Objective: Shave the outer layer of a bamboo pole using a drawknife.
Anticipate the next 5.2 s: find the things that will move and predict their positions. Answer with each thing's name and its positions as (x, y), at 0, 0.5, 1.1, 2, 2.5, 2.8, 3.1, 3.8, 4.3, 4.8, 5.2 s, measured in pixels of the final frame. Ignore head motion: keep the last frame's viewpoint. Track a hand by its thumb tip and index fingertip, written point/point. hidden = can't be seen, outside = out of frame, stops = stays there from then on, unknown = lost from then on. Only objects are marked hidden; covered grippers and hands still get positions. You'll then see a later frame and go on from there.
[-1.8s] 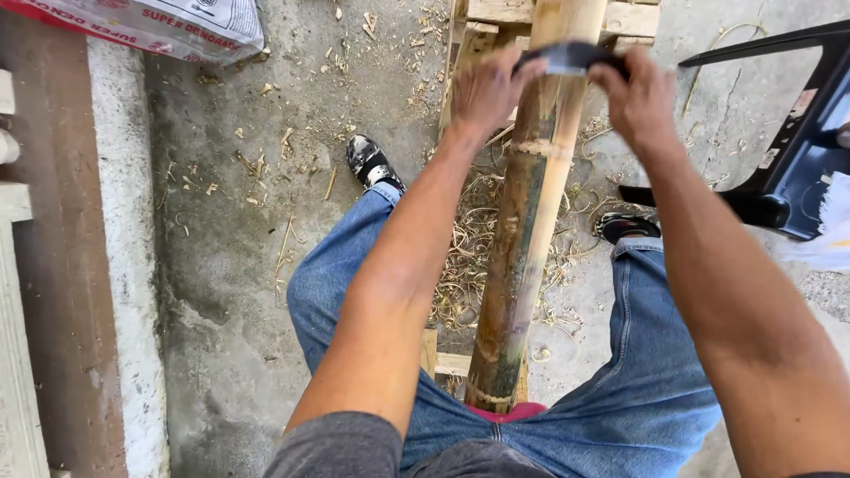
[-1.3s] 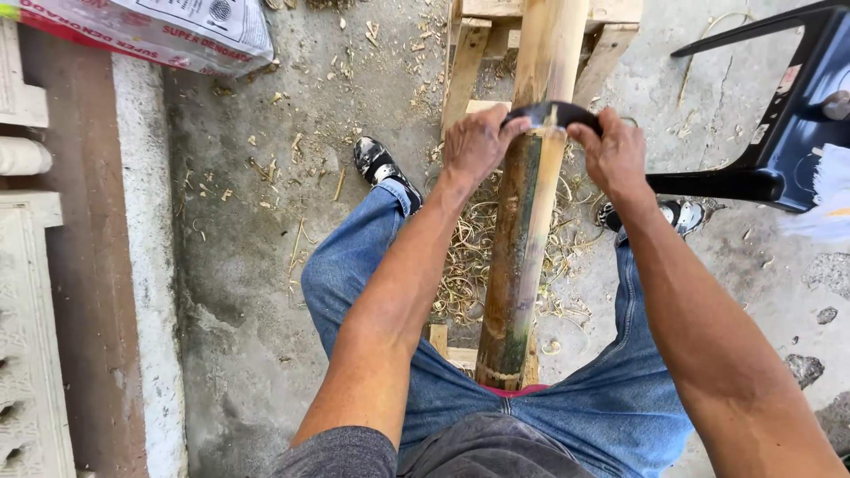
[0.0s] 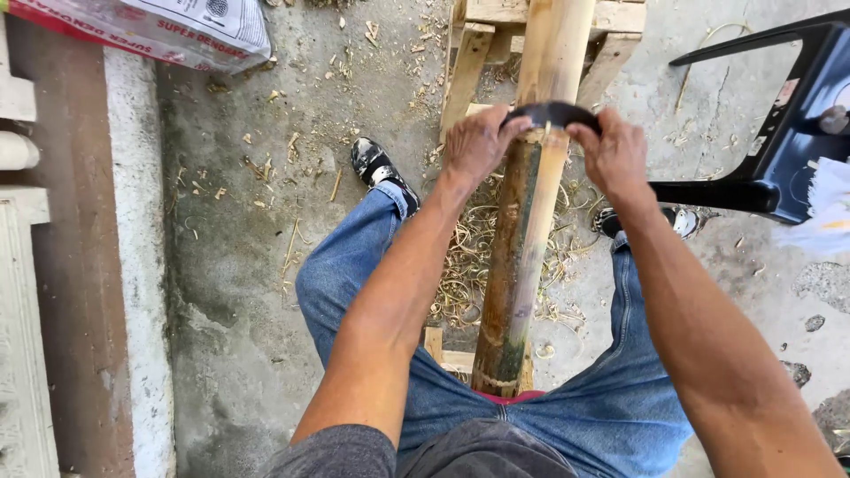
curved dark drawknife: (552, 114) (507, 318) (574, 36) (500, 338) (569, 76) (542, 165) (562, 99) (548, 136) (510, 291) (571, 9) (547, 127)
left hand: (528, 121)/(501, 131) (492, 314)/(468, 311) (548, 50)/(522, 61) (482, 328)/(469, 324) (542, 86)/(517, 100) (515, 173)/(493, 185) (531, 111)/(508, 130) (520, 145)/(497, 158) (488, 297)/(466, 300) (544, 28)/(515, 37) (525, 139)/(497, 146)
right hand: (571, 123)/(595, 134) (532, 326)/(549, 330) (599, 49)/(616, 61) (524, 345)/(538, 354) (590, 88)/(611, 106) (569, 174)/(592, 193) (579, 108)/(606, 124) (571, 141)/(595, 155) (534, 308)/(547, 314) (593, 28)/(607, 32) (563, 145)/(582, 152)

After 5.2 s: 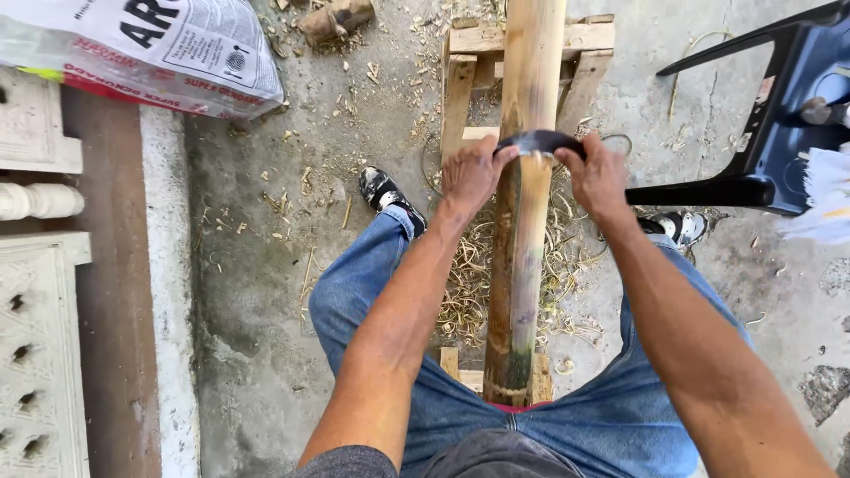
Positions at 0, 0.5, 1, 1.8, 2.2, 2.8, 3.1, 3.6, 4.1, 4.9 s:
curved dark drawknife: (539, 141) (518, 364) (441, 226) (533, 151) (542, 46) (533, 177) (516, 336) (536, 128) (535, 171) (524, 163)
left hand: (518, 154)/(493, 162) (498, 356)/(473, 354) (448, 256)/(466, 269) (493, 160)/(475, 179) (520, 64)/(491, 80) (515, 190)/(486, 194) (500, 338)/(469, 341) (512, 142)/(484, 152) (514, 184)/(484, 192) (497, 176)/(476, 185)
right hand: (557, 156)/(578, 162) (545, 367)/(553, 375) (490, 298)/(542, 286) (588, 147)/(601, 135) (560, 64)/(575, 70) (548, 192)/(570, 201) (537, 343)/(546, 350) (560, 139)/(567, 143) (553, 180)/(571, 189) (544, 171)/(554, 179)

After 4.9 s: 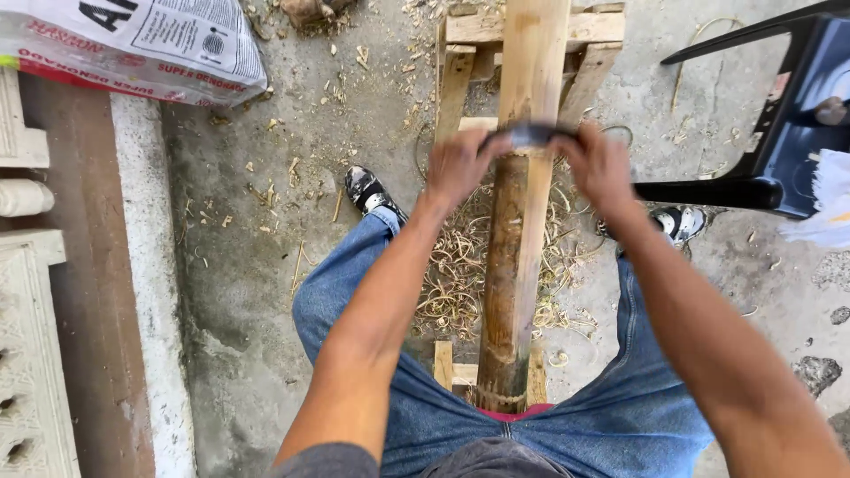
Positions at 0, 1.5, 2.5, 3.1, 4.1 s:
curved dark drawknife: (533, 134) (527, 112) (510, 314) (527, 103) (520, 184)
left hand: (505, 147)/(483, 158) (504, 125)/(480, 135) (485, 321)/(461, 321) (510, 121)/(483, 130) (500, 195)/(475, 204)
right hand: (554, 142)/(564, 150) (549, 119)/(564, 126) (531, 320)/(544, 327) (546, 118)/(568, 115) (543, 192)/(555, 196)

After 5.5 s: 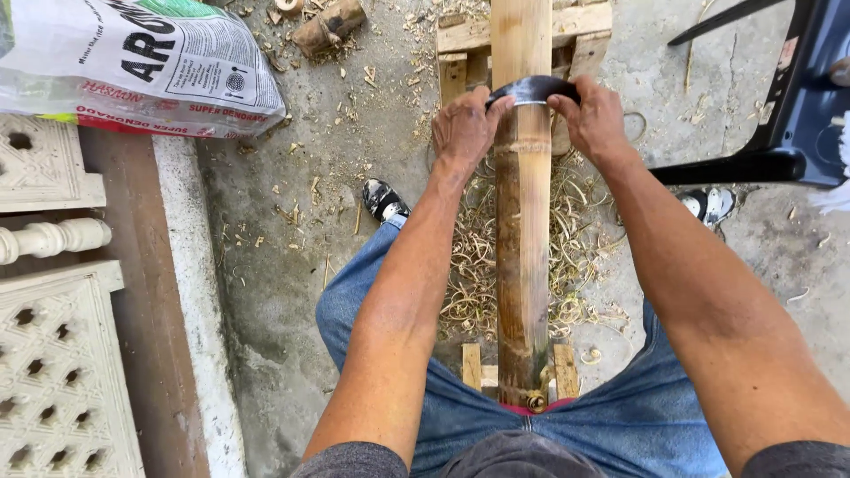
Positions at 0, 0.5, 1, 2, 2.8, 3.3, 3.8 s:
curved dark drawknife: (533, 89) (539, 249) (509, 287) (457, 280) (498, 136) (505, 62) (506, 165)
thick bamboo pole: (523, 202) (523, 202) (523, 202) (505, 184) (492, 211) stops
left hand: (513, 106)/(486, 123) (523, 265)/(493, 270) (471, 307)/(454, 317) (494, 304)/(490, 306) (469, 150)/(454, 167) (483, 68)/(458, 82) (492, 177)/(466, 181)
right hand: (552, 105)/(564, 106) (559, 256)/(569, 263) (559, 301)/(563, 309) (485, 264)/(509, 241) (538, 136)/(543, 126) (520, 75)/(534, 82) (521, 178)/(533, 182)

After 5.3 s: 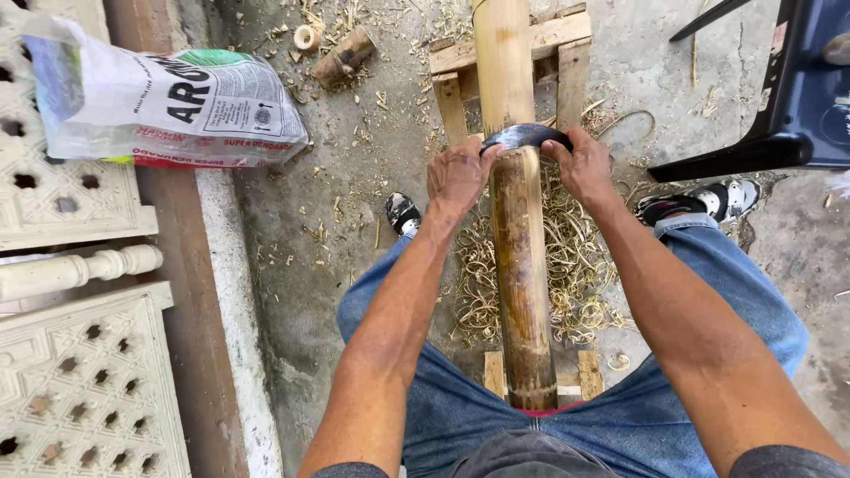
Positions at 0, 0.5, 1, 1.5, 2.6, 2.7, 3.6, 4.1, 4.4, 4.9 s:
curved dark drawknife: (523, 135) (529, 344) (509, 73) (514, 129) (512, 88) (516, 67) (532, 357) (508, 107) (512, 118) (528, 277)
left hand: (503, 145)/(480, 155) (512, 342)/(486, 347) (482, 91)/(462, 109) (490, 138)/(468, 151) (484, 106)/(466, 125) (485, 84)/(467, 103) (506, 358)/(482, 365) (482, 127)/(466, 141) (483, 134)/(464, 149) (496, 286)/(477, 295)
right hand: (548, 143)/(558, 143) (559, 345)/(557, 343) (533, 82)/(543, 87) (537, 130)/(550, 134) (542, 96)/(552, 99) (543, 73)/(558, 77) (570, 373)/(565, 356) (537, 115)/(551, 118) (535, 114)/(551, 117) (562, 278)/(566, 273)

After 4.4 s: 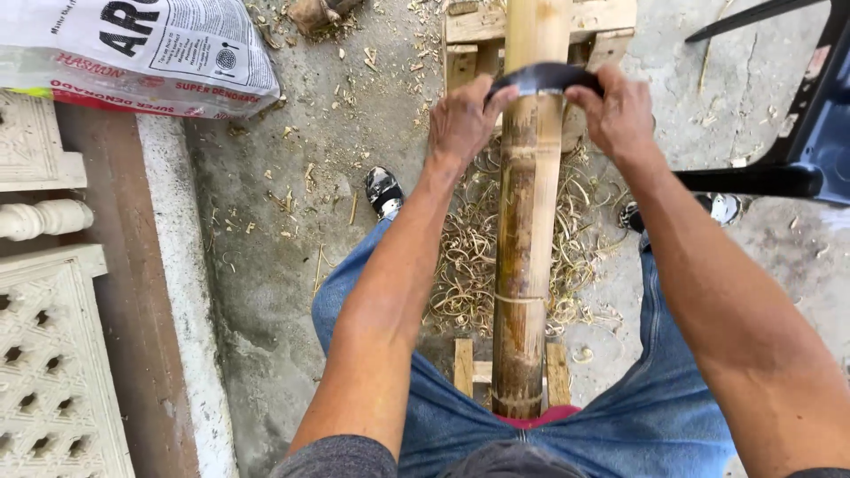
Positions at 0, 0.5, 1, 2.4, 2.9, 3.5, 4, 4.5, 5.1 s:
curved dark drawknife: (545, 78) (536, 251) (530, 138) (524, 227) (542, 88) (522, 346) (543, 90) (537, 190) (530, 258)
left hand: (512, 92)/(484, 107) (506, 258)/(482, 266) (506, 149)/(488, 156) (499, 230)/(479, 237) (512, 100)/(491, 110) (497, 342)/(477, 343) (514, 106)/(494, 118) (507, 202)/(489, 208) (502, 260)/(489, 265)
right hand: (571, 77)/(584, 83) (569, 255)/(571, 250) (560, 137)/(562, 140) (556, 236)/(570, 241) (561, 94)/(592, 101) (550, 355)/(566, 363) (567, 96)/(591, 107) (559, 199)/(586, 208) (553, 273)/(575, 281)

